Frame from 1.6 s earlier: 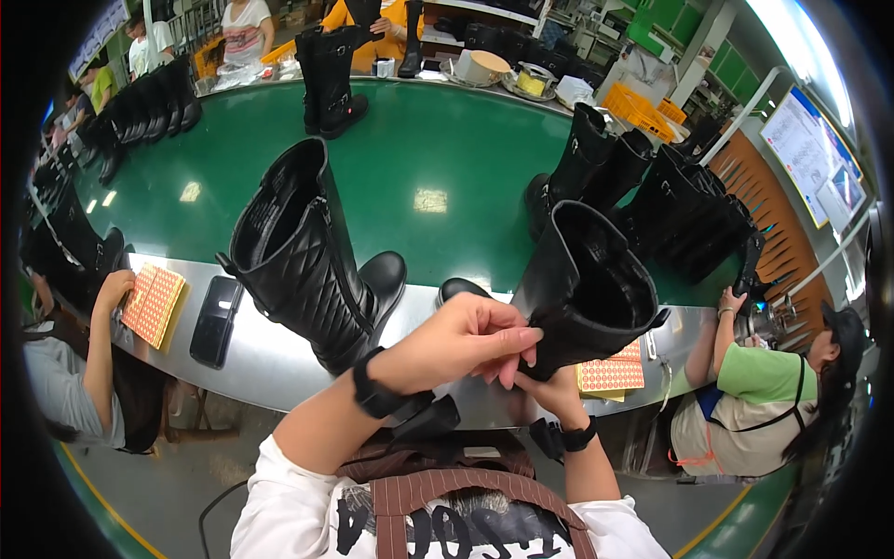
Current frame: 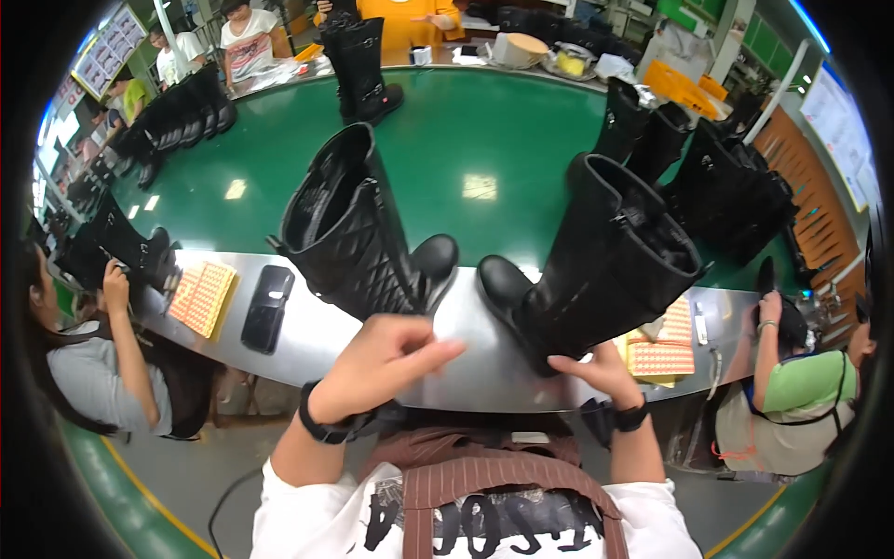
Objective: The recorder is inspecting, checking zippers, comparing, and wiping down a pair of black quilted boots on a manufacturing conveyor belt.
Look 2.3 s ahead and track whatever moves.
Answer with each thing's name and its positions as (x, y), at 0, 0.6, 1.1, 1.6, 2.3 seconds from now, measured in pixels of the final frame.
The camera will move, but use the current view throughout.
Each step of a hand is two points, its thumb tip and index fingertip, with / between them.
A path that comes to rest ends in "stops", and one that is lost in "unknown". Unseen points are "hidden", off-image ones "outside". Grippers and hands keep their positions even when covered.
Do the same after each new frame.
black quilted boot: (366, 252) (364, 291) (390, 297) (390, 297) (429, 213)
black quilted boot: (587, 286) (586, 300) (585, 307) (592, 308) (395, 302)
left hand: (454, 352)/(438, 361) (432, 333)/(430, 307) (440, 335)/(457, 311) (437, 338)/(454, 315) (437, 340)/(441, 314)
right hand: (552, 363)/(559, 322) (529, 346)/(519, 330) (551, 353)/(515, 332) (552, 363)/(522, 348) (513, 269)/(502, 239)

